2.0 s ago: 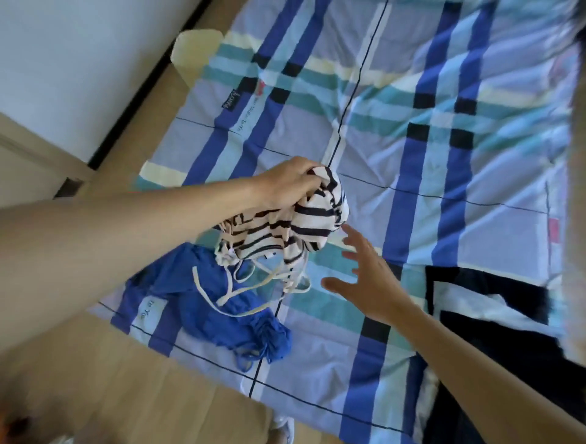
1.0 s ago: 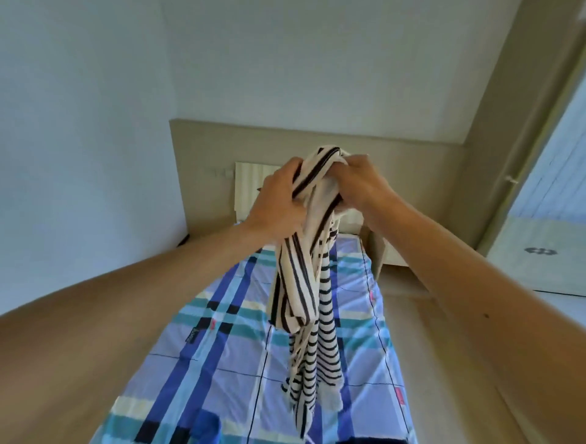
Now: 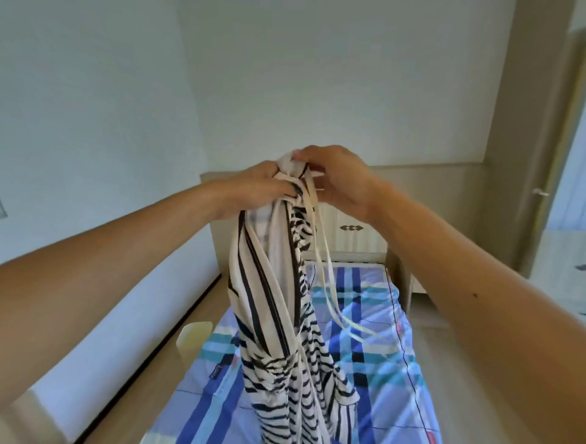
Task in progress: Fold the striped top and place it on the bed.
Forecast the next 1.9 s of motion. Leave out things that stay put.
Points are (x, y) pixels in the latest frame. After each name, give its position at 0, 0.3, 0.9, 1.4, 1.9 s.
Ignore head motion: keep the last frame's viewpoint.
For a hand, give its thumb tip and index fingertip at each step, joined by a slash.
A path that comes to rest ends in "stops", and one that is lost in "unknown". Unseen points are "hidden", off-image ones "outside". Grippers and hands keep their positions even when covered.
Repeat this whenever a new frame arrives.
black-and-white striped top: (284, 316) (288, 293) (257, 329) (240, 287) (214, 292)
left hand: (299, 196)/(310, 189) (293, 142)/(292, 141) (187, 225)/(203, 223) (235, 191)/(244, 193) (256, 210)/(260, 197)
right hand: (298, 158)/(285, 170) (333, 226)/(331, 213) (321, 252)/(319, 250) (285, 220)/(290, 220) (247, 183)/(238, 178)

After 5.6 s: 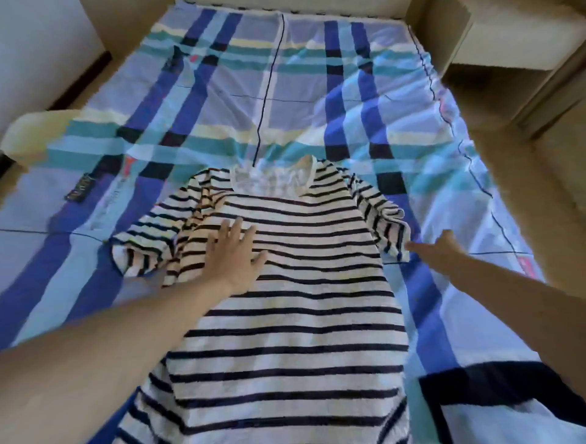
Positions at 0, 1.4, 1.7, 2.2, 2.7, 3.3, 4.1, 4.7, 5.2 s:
black-and-white striped top: (288, 316) (288, 316) (288, 316) (280, 297) (277, 296) (275, 282) (286, 282) (282, 371) outside
left hand: (264, 247)/(250, 223) (281, 275)/(262, 245) (282, 273)/(263, 244) (160, 232)/(145, 227) (121, 201)/(110, 226) (235, 172)/(232, 185) (230, 195)/(236, 164) (185, 229)/(212, 218) outside
right hand: (405, 236)/(440, 232) (347, 179)/(355, 151) (324, 228)/(337, 202) (293, 274)/(311, 247) (294, 274)/(311, 246) (295, 274)/(311, 247) (332, 205)/(343, 163) (372, 236)/(372, 231) outside

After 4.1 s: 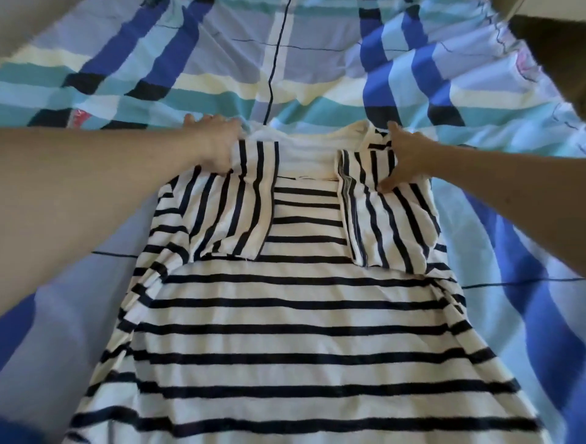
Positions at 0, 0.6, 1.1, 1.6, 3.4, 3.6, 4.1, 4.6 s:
black-and-white striped top: (302, 298) outside outside outside outside outside outside outside
left hand: (226, 172)/(236, 128) (119, 226)/(183, 204) unknown
right hand: (376, 191)/(393, 129) (506, 249)/(500, 238) unknown

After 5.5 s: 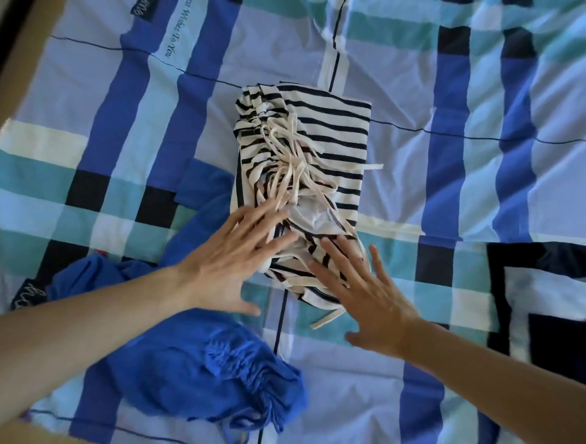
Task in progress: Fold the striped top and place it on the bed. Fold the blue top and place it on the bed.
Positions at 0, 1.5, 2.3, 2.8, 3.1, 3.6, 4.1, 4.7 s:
black-and-white striped top: (302, 188) (305, 189) (556, 296) (565, 380) (561, 356) (561, 356) (561, 356) hidden
blue long-sleeved top: (179, 339) (179, 339) (179, 339) (179, 339) (179, 339) (179, 339) (179, 339) (201, 300)
left hand: (262, 308)/(288, 228) (278, 142)/(267, 152) outside outside outside outside (193, 242)/(152, 194) (100, 291)/(108, 266)
right hand: (343, 343)/(315, 256) (339, 164)/(369, 150) outside outside outside outside (309, 325)/(333, 263) (207, 327)/(217, 319)

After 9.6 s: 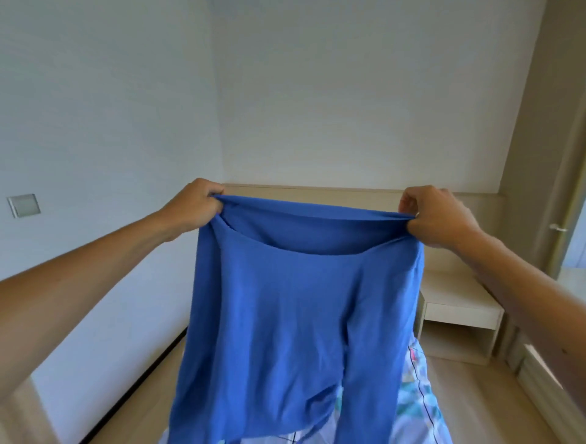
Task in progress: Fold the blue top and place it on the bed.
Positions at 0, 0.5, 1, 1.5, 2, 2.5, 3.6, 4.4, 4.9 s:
blue long-sleeved top: (298, 325) (304, 347) (286, 371) (240, 369) (217, 404) (234, 441) outside outside outside
left hand: (212, 210)/(213, 210) (227, 235)/(220, 257) (209, 284)/(190, 257) (162, 269)/(161, 286) (158, 336)/(148, 357) (200, 370)/(187, 382) outside/(299, 437) outside outside/(226, 433)
right hand: (420, 224)/(402, 215) (389, 238)/(372, 237) (381, 301)/(374, 296) (320, 284)/(342, 307) (293, 417)/(313, 416) (294, 390)/(310, 415) outside outside (271, 400)/(272, 405)

